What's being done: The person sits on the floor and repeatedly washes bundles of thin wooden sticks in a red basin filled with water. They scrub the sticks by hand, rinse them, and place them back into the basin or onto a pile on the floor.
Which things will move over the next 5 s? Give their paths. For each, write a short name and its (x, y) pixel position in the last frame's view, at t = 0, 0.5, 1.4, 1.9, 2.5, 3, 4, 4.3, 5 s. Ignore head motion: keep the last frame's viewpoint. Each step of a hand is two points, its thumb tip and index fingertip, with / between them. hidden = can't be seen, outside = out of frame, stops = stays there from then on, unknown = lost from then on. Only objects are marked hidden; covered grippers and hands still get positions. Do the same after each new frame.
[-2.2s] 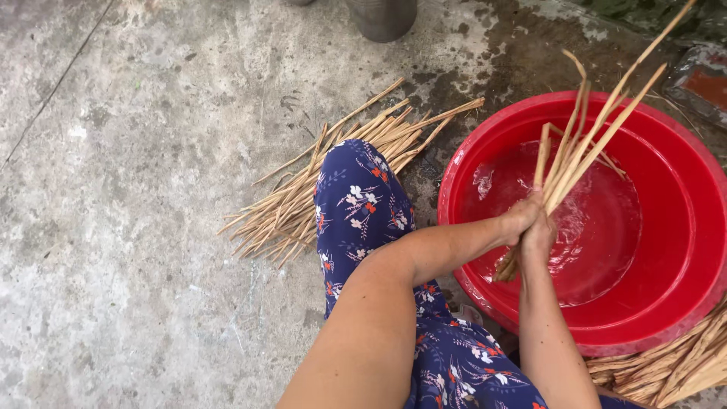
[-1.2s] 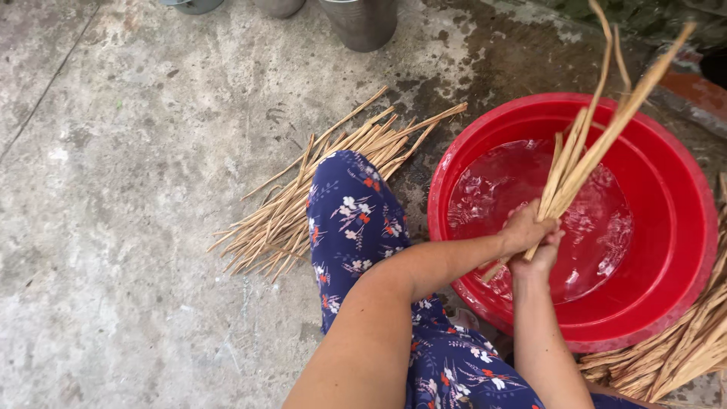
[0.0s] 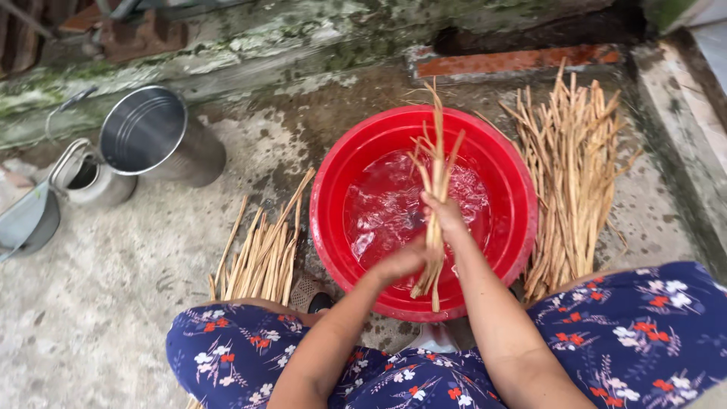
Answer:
bundle of thin tan sticks: (437, 199) (421, 197) (435, 206) (406, 215) (416, 230) (440, 243) (411, 188) (378, 160) (430, 159)
left hand: (435, 243)/(436, 232) (403, 202)/(426, 208) (431, 217)/(436, 229) (402, 176)/(418, 173) (416, 195)/(430, 211) (459, 215)/(456, 222) (423, 190)/(426, 193) (389, 155)/(393, 146) (426, 219)/(424, 243)
right hand: (422, 194)/(420, 197) (415, 193)/(412, 190) (435, 180)/(428, 172) (397, 184)/(406, 173) (420, 180)/(413, 194) (474, 149)/(467, 149) (493, 160)/(453, 156) (385, 203)/(379, 196) (413, 186)/(423, 171)

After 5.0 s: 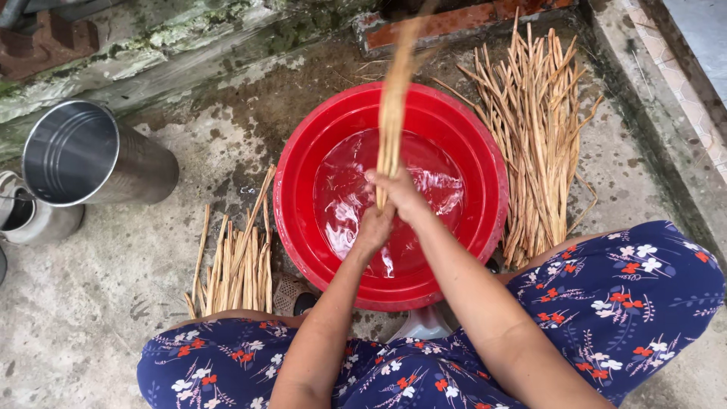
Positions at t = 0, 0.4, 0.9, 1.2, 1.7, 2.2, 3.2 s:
bundle of thin tan sticks: (390, 136) (442, 158) (382, 156) (356, 147) (355, 179) (375, 190) (411, 206)
left hand: (395, 199)/(397, 224) (431, 229)/(425, 225) (403, 226)/(400, 220) (382, 220)/(376, 211) (385, 253)/(383, 254) (379, 251)/(371, 251) (381, 261)/(373, 254)
right hand: (376, 169)/(385, 151) (433, 139)/(425, 143) (371, 179)/(368, 177) (370, 203)/(374, 188) (406, 228)/(405, 227) (411, 216)/(414, 219) (394, 224)/(407, 221)

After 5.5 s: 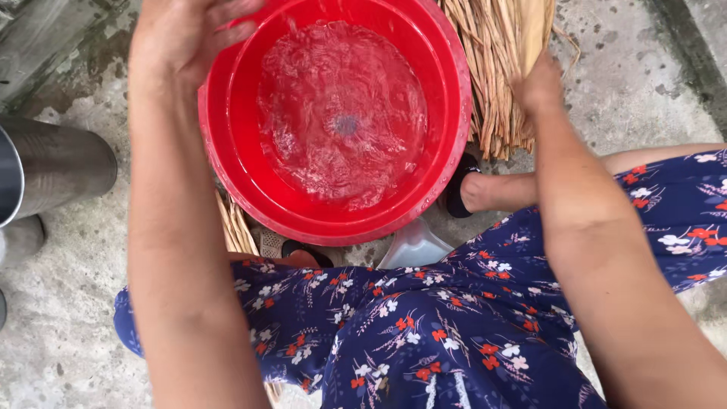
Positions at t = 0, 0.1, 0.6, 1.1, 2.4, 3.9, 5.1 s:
bundle of thin tan sticks: hidden hidden hidden hidden (135, 250) (312, 109) (339, 127)
single bent tan stick: hidden hidden hidden hidden hidden (184, 144) (198, 118)
left hand: outside outside (18, 198)/(16, 192) (212, 267)/(205, 268) (158, 267)/(151, 267) (117, 158)/(123, 153) (201, 155)/(196, 159)
right hand: (515, 78)/(547, 49) (508, 92)/(546, 61) (513, 55)/(569, 20) (394, 83)/(379, 64) (363, 153)/(355, 147) (331, 146)/(361, 110) (372, 170)/(371, 167)

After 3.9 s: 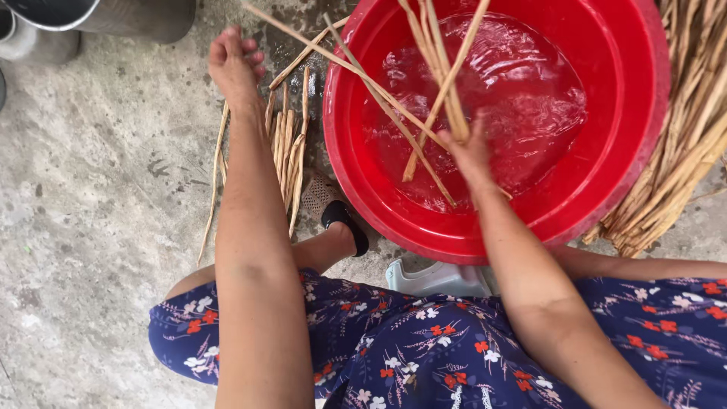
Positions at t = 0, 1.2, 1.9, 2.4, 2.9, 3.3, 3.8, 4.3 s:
bundle of thin tan sticks: (443, 85) (443, 109) (472, 94) (450, 89) (407, 74) (485, 98) (437, 123) (476, 173)
single bent tan stick: (307, 50) (316, 20) (464, 79) hidden hidden hidden hidden hidden
left hand: (237, 29)/(244, 25) (301, 61)/(294, 62) (446, 139)/(444, 144) (458, 158)/(440, 158) (413, 138)/(408, 132) (490, 195)/(474, 181) (411, 157)/(404, 143) (465, 222)/(445, 202)
right hand: (441, 132)/(486, 113) (451, 169)/(449, 165) (462, 167)/(464, 168) (422, 185)/(423, 169) (455, 135)/(461, 140) (472, 129)/(471, 132) (515, 55)/(457, 59) (528, 96)/(518, 92)

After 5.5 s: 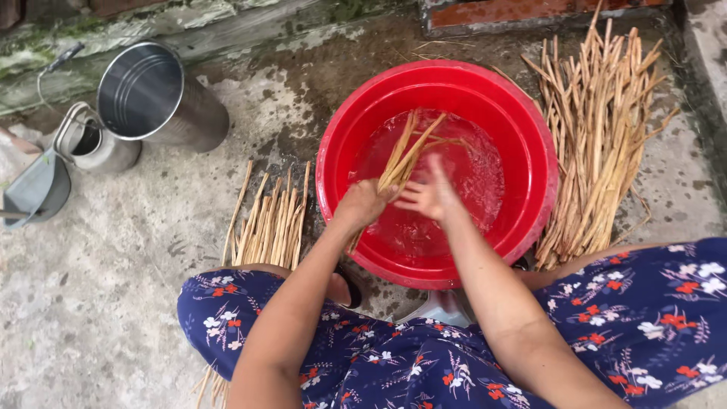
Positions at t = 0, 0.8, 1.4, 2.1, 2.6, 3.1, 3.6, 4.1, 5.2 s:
bundle of thin tan sticks: (394, 173) (399, 168) (442, 219) (453, 225) (412, 160) (398, 142) (389, 165) (449, 182) (395, 151)
left hand: (395, 184)/(381, 189) (389, 192)/(379, 191) (420, 243)/(406, 227) (443, 261)/(425, 245) (411, 196)/(404, 200) (415, 205)/(410, 202) (409, 225)/(400, 231) (452, 239)/(446, 232) (407, 173)/(427, 170)
right hand: (437, 157)/(423, 175) (470, 147)/(441, 159) (503, 158)/(488, 155) (482, 168)/(475, 166) (409, 157)/(396, 151) (399, 184)/(406, 167) (441, 213)/(439, 213) (454, 222)/(455, 226) (422, 168)/(429, 156)

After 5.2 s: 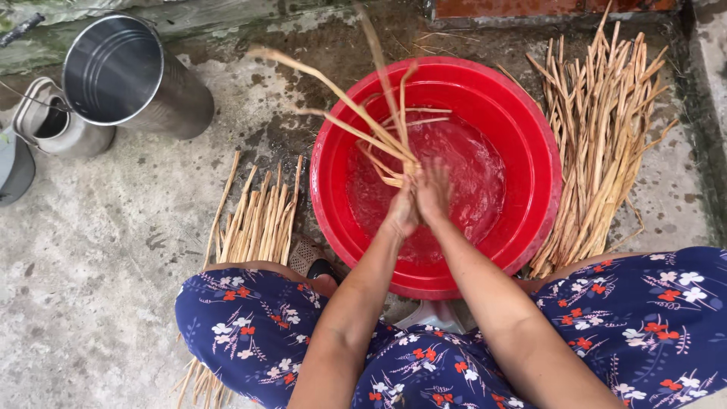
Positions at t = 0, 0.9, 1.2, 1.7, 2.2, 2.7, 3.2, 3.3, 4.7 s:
bundle of thin tan sticks: (392, 148) (381, 133) (386, 139) (433, 152) (432, 184) (399, 167) (384, 150) (386, 149) (400, 153)
left hand: (404, 172)/(425, 169) (402, 157)/(407, 159) (408, 169)/(416, 164) (449, 239)/(437, 220) (425, 226)/(419, 230) (389, 180)/(406, 186) (387, 170)/(405, 171) (389, 172)/(410, 172) (397, 164)/(420, 166)
right hand: (420, 167)/(428, 155) (407, 172)/(407, 165) (408, 183)/(413, 179) (425, 182)/(426, 179) (409, 206)/(408, 210) (388, 186)/(382, 184) (392, 179)/(390, 166) (397, 176)/(397, 164) (398, 160)/(403, 147)

